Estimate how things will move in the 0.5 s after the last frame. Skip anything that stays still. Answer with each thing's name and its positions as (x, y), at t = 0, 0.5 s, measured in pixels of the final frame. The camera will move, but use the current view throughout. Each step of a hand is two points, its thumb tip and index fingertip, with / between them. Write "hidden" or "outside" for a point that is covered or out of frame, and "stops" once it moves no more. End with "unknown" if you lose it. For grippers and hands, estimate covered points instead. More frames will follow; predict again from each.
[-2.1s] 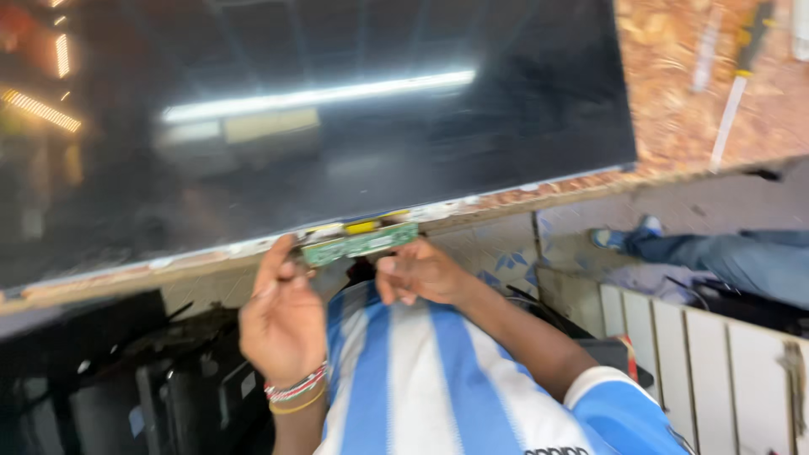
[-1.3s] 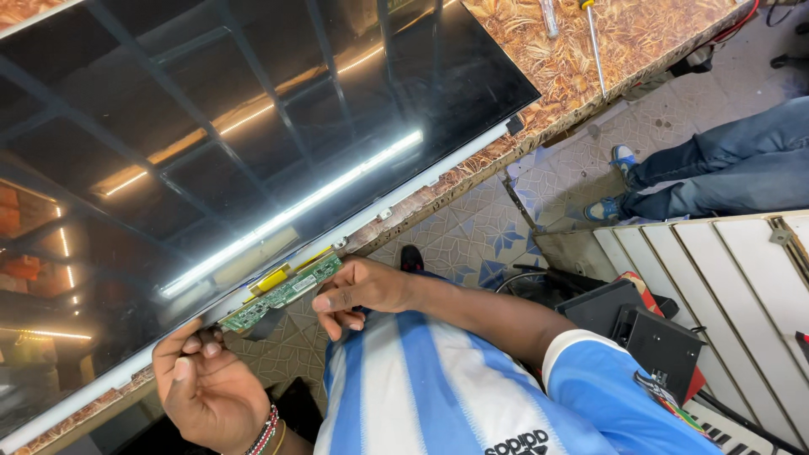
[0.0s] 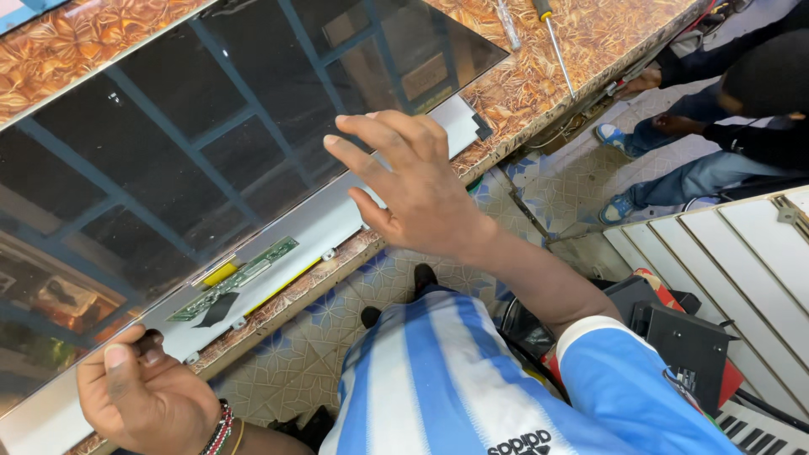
black glass LCD panel with attached green circuit board: (209, 164) (201, 134)
right hand: (353, 192)/(331, 152) (329, 166)/(315, 150)

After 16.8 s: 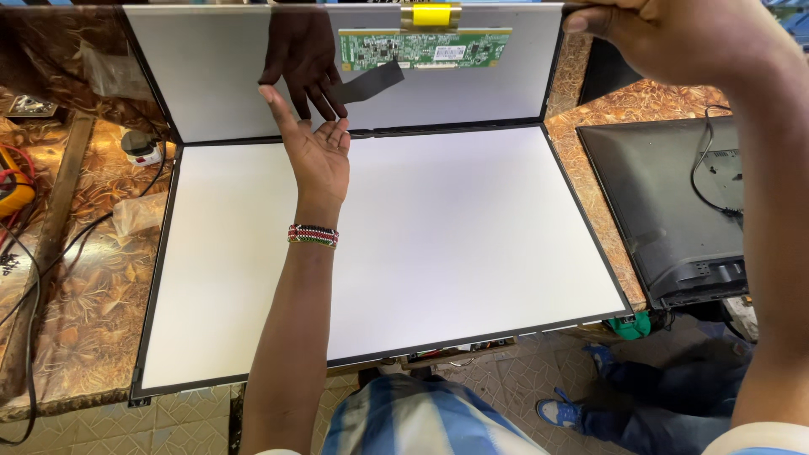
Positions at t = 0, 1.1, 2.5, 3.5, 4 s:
black glass LCD panel with attached green circuit board: (354, 70) (404, 228) hidden (393, 234) (396, 246)
left hand: (261, 109)/(284, 103) (279, 319)/(306, 296) unknown

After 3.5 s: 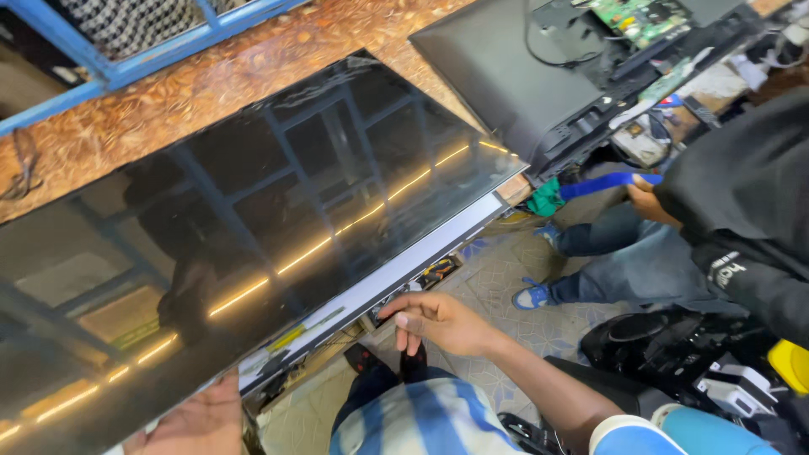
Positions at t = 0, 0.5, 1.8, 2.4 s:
black glass LCD panel with attached green circuit board: (234, 227) (231, 242) (222, 262) (232, 257)
left hand: (138, 399)/(156, 337) (126, 423)/(156, 386) (178, 432)/(206, 406) (194, 441)/(217, 416)
right hand: (398, 324)/(382, 323) (352, 356)/(335, 327) (326, 383)/(325, 401) (328, 382)/(328, 400)

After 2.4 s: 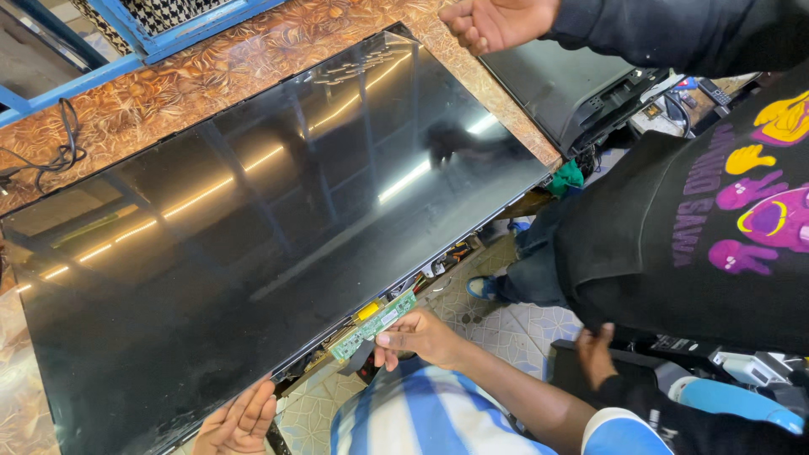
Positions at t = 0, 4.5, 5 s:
black glass LCD panel with attached green circuit board: (272, 234) (279, 233) (321, 174)
left hand: (239, 416)/(258, 393) (222, 414)/(235, 423) (235, 382)/(267, 373)
right hand: (379, 347)/(379, 365) (523, 197)/(537, 170) unknown

